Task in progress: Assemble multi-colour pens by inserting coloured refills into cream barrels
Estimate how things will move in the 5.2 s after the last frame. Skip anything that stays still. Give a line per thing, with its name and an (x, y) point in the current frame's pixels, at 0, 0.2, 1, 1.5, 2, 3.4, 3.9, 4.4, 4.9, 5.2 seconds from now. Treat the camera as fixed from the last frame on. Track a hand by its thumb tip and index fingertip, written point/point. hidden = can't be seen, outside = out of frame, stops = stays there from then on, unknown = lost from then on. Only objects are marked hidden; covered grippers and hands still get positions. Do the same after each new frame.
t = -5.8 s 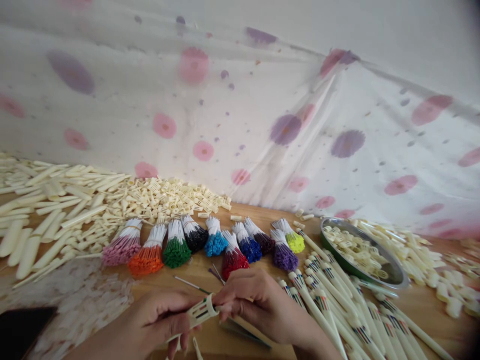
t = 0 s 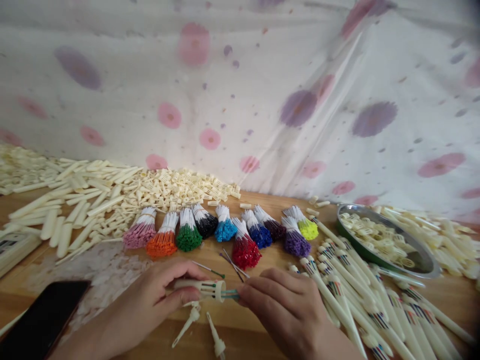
cream slotted pen barrel: (197, 288) (197, 289) (200, 295) (200, 299) (202, 295) (178, 246) (180, 248) (187, 251) (217, 245) (207, 253)
teal tweezers: (240, 295) (240, 295) (239, 306) (240, 308) (239, 313) (249, 314) stops
light-blue-tipped refill: hidden hidden hidden hidden hidden hidden hidden hidden (241, 230) (263, 237)
left hand: (200, 289)/(208, 284) (200, 292)/(205, 287) (200, 302)/(212, 289) (201, 301)/(212, 288) (201, 300)/(213, 288) (181, 248)/(184, 238) (183, 250)/(186, 239) (193, 249)/(195, 243) (229, 230)/(227, 234) (214, 254)/(215, 247)
right hand: (255, 304)/(239, 294) (267, 314)/(242, 295) (244, 306)/(239, 310) (247, 306)/(241, 310) (243, 311)/(238, 319) (235, 226)/(237, 221) (234, 225)/(235, 221) (231, 233)/(234, 228) (247, 232)/(246, 238) (276, 239)/(277, 251)

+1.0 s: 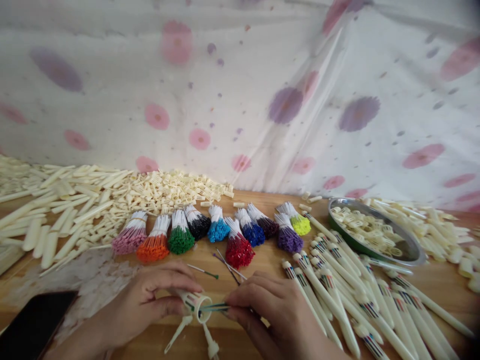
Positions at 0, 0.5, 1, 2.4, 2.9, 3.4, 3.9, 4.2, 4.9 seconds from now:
cream slotted pen barrel: (188, 299) (189, 302) (191, 299) (168, 250) (169, 251) (177, 254) (208, 246) (198, 255) (196, 270)
teal tweezers: (227, 307) (228, 309) (228, 314) (243, 314) stops
light-blue-tipped refill: hidden hidden hidden hidden hidden hidden (233, 229) (254, 235) (235, 263)
left hand: (189, 305)/(202, 291) (189, 305)/(201, 291) (191, 303)/(202, 290) (170, 251)/(174, 241) (172, 253)/(176, 242) (182, 252)/(186, 245) (220, 231)/(219, 234) (205, 256)/(206, 248) (198, 273)/(211, 262)
right hand: (232, 307)/(227, 312) (235, 306)/(229, 311) (233, 312)/(227, 320) (228, 226)/(230, 221) (226, 225)/(227, 221) (224, 233)/(227, 228) (239, 232)/(239, 237) (266, 237)/(268, 248) (254, 256)/(256, 267)

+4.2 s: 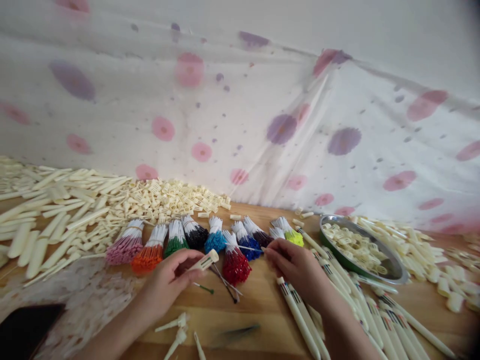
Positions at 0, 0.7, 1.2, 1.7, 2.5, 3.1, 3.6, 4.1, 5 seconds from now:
cream slotted pen barrel: (197, 267) (195, 282) (200, 289) (200, 290) (203, 295) (203, 290) (202, 291) (204, 295) (191, 287)
teal tweezers: (240, 332) (240, 332) (240, 332) (240, 332) (240, 332) (240, 332) (240, 332) (240, 332) (259, 274)
light-blue-tipped refill: (253, 249) (234, 276) (242, 274) (242, 277) (229, 290) (226, 284) (224, 286) (228, 286) (214, 266)
left hand: (205, 268)/(206, 260) (197, 286)/(210, 275) (199, 290)/(213, 281) (201, 291)/(214, 283) (203, 299)/(217, 288) (203, 293)/(215, 278) (203, 296)/(213, 284) (205, 297)/(215, 285) (199, 277)/(204, 279)
right hand: (264, 251)/(265, 263) (253, 270)/(254, 281) (260, 267)/(261, 278) (260, 268)/(263, 280) (235, 282)/(240, 297) (228, 273)/(233, 289) (223, 281)/(230, 297) (234, 272)/(230, 286) (255, 278)/(250, 276)

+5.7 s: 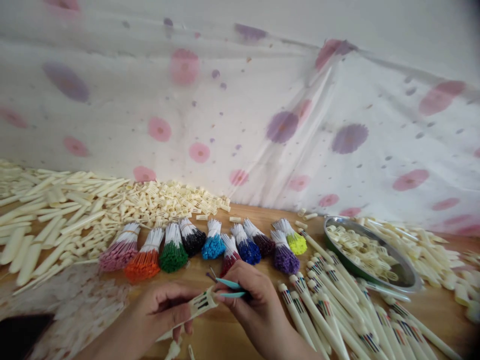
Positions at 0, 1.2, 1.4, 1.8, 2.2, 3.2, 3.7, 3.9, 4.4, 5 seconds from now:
cream slotted pen barrel: (191, 309) (185, 326) (185, 308) (185, 307) (188, 309) (187, 296) (188, 292) (188, 292) (190, 293) (197, 315)
teal tweezers: (238, 290) (232, 316) (233, 313) (229, 318) (229, 320) (231, 306) (232, 303) (232, 303) (233, 304) (235, 318)
light-blue-tipped refill: (211, 295) (196, 327) (194, 321) (194, 319) (198, 322) (202, 302) (204, 299) (205, 298) (207, 298) hidden
left hand: (196, 307)/(208, 301) (188, 320)/(202, 326) (187, 318)/(193, 303) (189, 316)/(192, 298) (189, 318)/(194, 298) (181, 298)/(185, 298) (182, 290)/(188, 295) (181, 289)/(187, 296) (183, 291)/(191, 289) (191, 317)/(212, 300)
right hand: (215, 290)/(220, 303) (239, 322)/(227, 313) (234, 314)/(232, 318) (225, 315)/(223, 319) (227, 319)/(223, 320) (233, 304)/(229, 309) (234, 303)/(227, 309) (233, 303)/(226, 307) (237, 302)/(230, 310) (239, 321)/(236, 324)

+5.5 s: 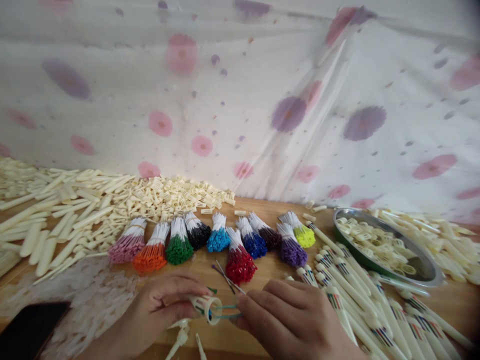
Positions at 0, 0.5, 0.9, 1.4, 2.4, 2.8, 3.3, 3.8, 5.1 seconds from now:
cream slotted pen barrel: (201, 305) (200, 310) (199, 310) (200, 313) (200, 313) (181, 283) (181, 270) (180, 275) (194, 284)
teal tweezers: (237, 312) (236, 312) (237, 315) (237, 316) (237, 318) (239, 304) (223, 328) stops
left hand: (199, 305)/(207, 292) (200, 311)/(209, 297) (199, 311)/(208, 299) (198, 314)/(206, 301) (198, 317)/(203, 301) (184, 290)/(186, 277) (185, 275)/(184, 264) (191, 273)/(189, 263) (201, 287)/(204, 284)
right hand: (244, 311)/(236, 304) (241, 311)/(235, 312) (240, 314)/(236, 310) (239, 320)/(235, 313) (245, 316)/(236, 314) (238, 307)/(239, 303) (246, 266)/(248, 275) (256, 241)/(264, 256) (225, 290)/(229, 268)

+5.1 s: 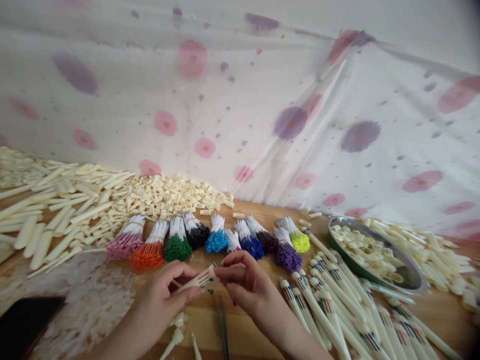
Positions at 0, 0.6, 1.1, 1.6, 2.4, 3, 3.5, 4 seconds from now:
cream slotted pen barrel: (193, 283) (182, 272) (169, 265) (170, 270) (175, 273) (180, 276) (181, 281) (194, 284)
dark-blue-tipped refill: hidden hidden hidden hidden hidden hidden (248, 252) (235, 273)
left hand: (200, 286)/(203, 283) (191, 264)/(193, 258) (183, 250)/(184, 250) (187, 259)/(183, 252) (190, 260)/(187, 254) (193, 266)/(194, 261) (194, 263)/(197, 271) (201, 283)/(203, 284)
right hand: (225, 289)/(229, 268) (258, 244)/(268, 257) (249, 243)/(261, 262) (231, 272)/(233, 246) (245, 240)/(251, 259) (235, 244)/(237, 240) (255, 259)/(257, 278) (256, 268)/(252, 282)

